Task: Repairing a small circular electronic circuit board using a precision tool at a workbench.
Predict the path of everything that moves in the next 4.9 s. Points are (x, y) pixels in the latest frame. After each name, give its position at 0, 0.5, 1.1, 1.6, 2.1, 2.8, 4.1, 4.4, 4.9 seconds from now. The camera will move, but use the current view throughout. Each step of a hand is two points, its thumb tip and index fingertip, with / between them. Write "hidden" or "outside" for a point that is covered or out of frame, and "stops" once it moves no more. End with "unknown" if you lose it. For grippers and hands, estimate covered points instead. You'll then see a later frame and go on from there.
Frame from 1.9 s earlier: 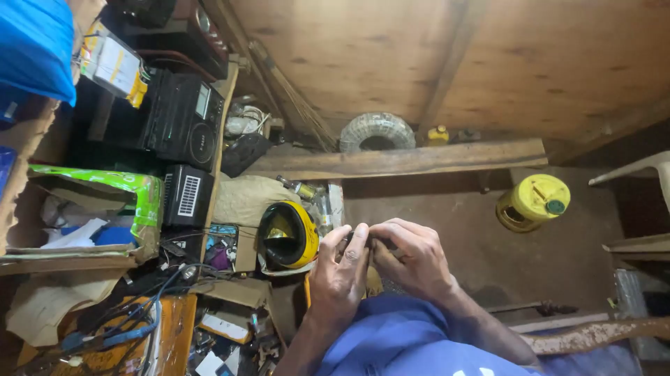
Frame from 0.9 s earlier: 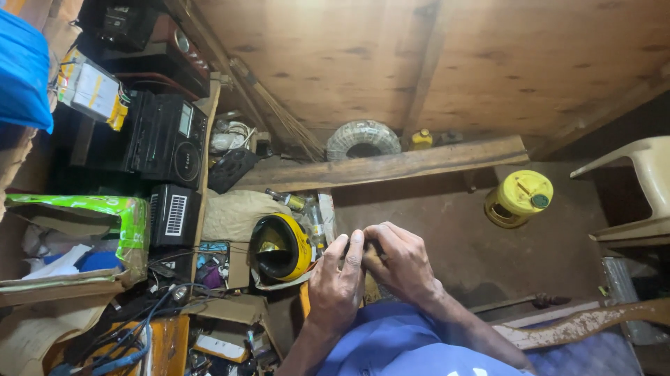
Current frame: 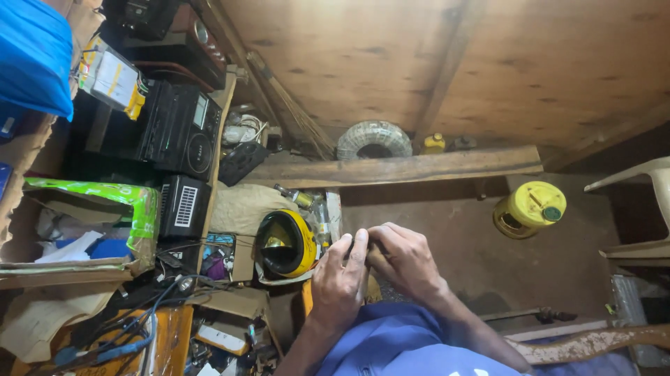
left hand: (367, 255)/(363, 232) (364, 253)/(363, 230) (371, 251)/(364, 231) (369, 256)/(367, 235) (367, 256)/(363, 235) (366, 257)/(362, 235) (364, 255)/(362, 233) (362, 253)/(360, 231) (355, 246)/(359, 225)
right hand: (362, 247)/(366, 241) (367, 241)/(367, 239) (377, 243)/(370, 240) (373, 246)/(373, 244) (375, 245)/(373, 244) (373, 246)/(371, 242) (373, 245)/(372, 241) (373, 245)/(370, 240) (367, 234)/(365, 233)

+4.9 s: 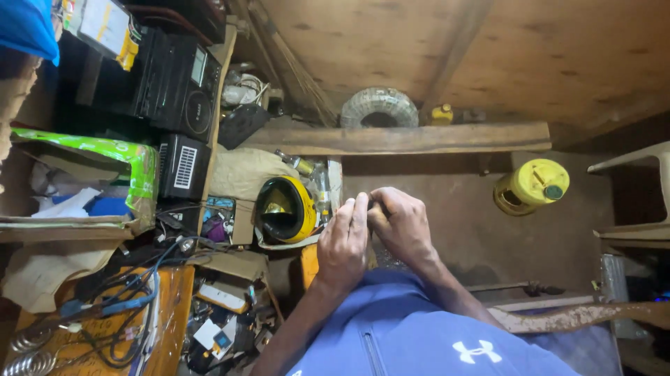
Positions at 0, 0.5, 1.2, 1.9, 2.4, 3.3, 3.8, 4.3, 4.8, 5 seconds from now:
left hand: (362, 215)/(368, 194) (367, 216)/(363, 195) (363, 217)/(357, 195) (360, 218)/(360, 197) (361, 216)/(360, 195) (354, 214)/(357, 194) (356, 217)/(355, 198) (356, 227)/(361, 204) (363, 230)/(362, 208) (365, 230)/(360, 208)
right hand: (373, 204)/(371, 203) (373, 208)/(365, 206) (367, 214)/(359, 207) (365, 214)/(363, 205) (369, 213)/(361, 205) (366, 210)/(358, 204) (364, 215)/(359, 209) (363, 216)/(371, 215) (371, 218)/(374, 218) (373, 221)/(371, 218)

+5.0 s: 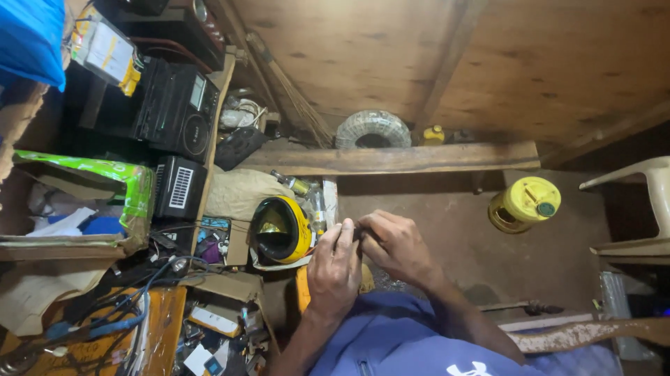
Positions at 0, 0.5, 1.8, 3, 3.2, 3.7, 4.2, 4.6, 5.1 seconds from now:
small round black component: (356, 234) (370, 231) (358, 222) (363, 227) (366, 229) (368, 256) (395, 275) (516, 185) (597, 151)
left hand: (354, 242)/(349, 221) (367, 241)/(363, 218) (357, 227)/(353, 207) (363, 233)/(359, 214) (365, 239)/(362, 216) (366, 263)/(364, 242) (392, 281)/(394, 260) (518, 191)/(527, 167) (605, 150)/(620, 129)
right hand: (362, 234)/(360, 231) (367, 232)/(368, 226) (359, 224)/(360, 218) (373, 228)/(366, 223) (374, 227)/(370, 224) (376, 259)/(368, 249) (406, 279)/(396, 270) (518, 192)/(508, 184) (596, 163)/(590, 158)

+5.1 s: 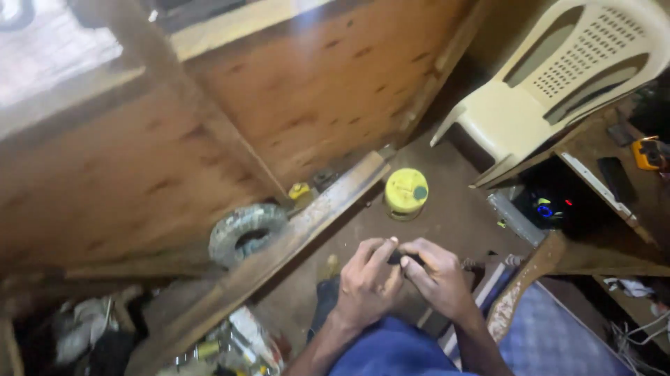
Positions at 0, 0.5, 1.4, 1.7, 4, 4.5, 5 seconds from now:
small round black component: (395, 257) (366, 177) (568, 226) (595, 217) outside (575, 59) (437, 89)
black metal tweezers: hidden hidden hidden hidden hidden (669, 21) (576, 2)
left hand: (397, 262)/(394, 240) (366, 179)/(368, 159) (560, 232)/(578, 214) (596, 224)/(615, 203) outside (579, 68)/(574, 48) (444, 93)/(433, 81)
right hand: (403, 260)/(397, 253) (376, 187)/(372, 182) (579, 231)/(566, 230) (612, 226)/(593, 224) outside (664, 27)/(637, 36) (554, 10)/(542, 16)

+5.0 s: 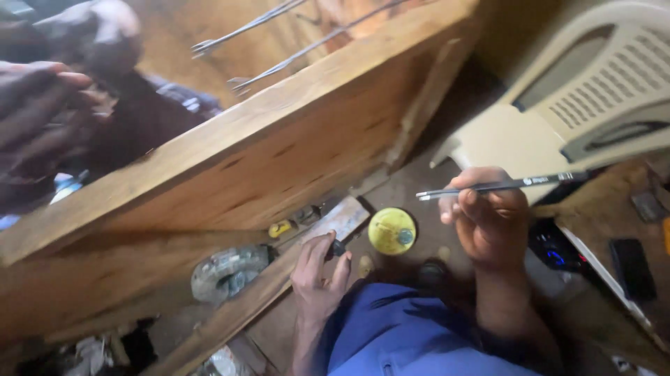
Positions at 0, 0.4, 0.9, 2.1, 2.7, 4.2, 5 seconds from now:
small round black component: (337, 249) (297, 263) (265, 266) hidden hidden hidden hidden
black metal tweezers: (502, 185) (415, 202) (294, 202) (307, 207) (374, 340) outside outside
green smartphone: hidden hidden (116, 126) (193, 211) (258, 292) (630, 356) (608, 332)
left hand: (346, 253)/(334, 237) (307, 263)/(294, 253) (276, 266)/(262, 254) (210, 224)/(229, 209) (317, 257)/(343, 235) (565, 262)/(633, 306) (530, 249)/(586, 275)
right hand: (467, 196)/(462, 185) (395, 205)/(402, 184) (291, 208)/(284, 187) (274, 216)/(282, 187) (337, 298)/(342, 280) outside outside

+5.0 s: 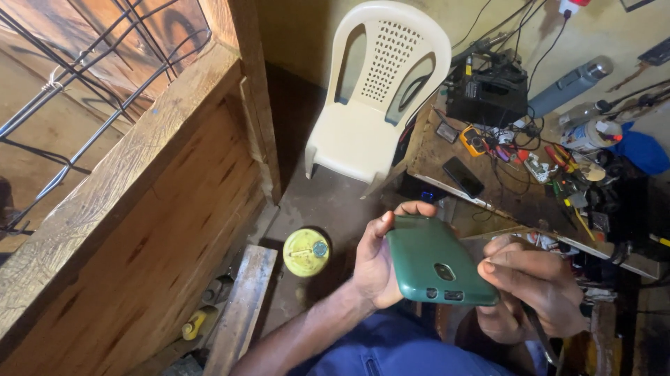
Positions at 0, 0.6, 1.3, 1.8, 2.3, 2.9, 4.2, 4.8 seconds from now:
black metal tweezers: (537, 329) (530, 328) (520, 333) (513, 337) (493, 323) (479, 305) (489, 339) (482, 324)
green smartphone: (438, 261) (433, 264) (422, 266) (420, 262) (416, 260) (409, 253) (410, 265) (412, 264)
left hand: (390, 215)/(430, 211) (389, 215)/(424, 221) (380, 220)/(413, 221) (373, 220)/(404, 216) (363, 222)/(389, 211) (357, 216)/(381, 209) (365, 222)/(397, 216) (362, 223)/(388, 213)
right hand: (485, 307)/(488, 266) (483, 308)/(483, 267) (624, 357)/(608, 300) (543, 373)/outside (525, 357)/(515, 343) (498, 351)/(488, 321) (520, 358)/(526, 351) (504, 360)/(495, 340)

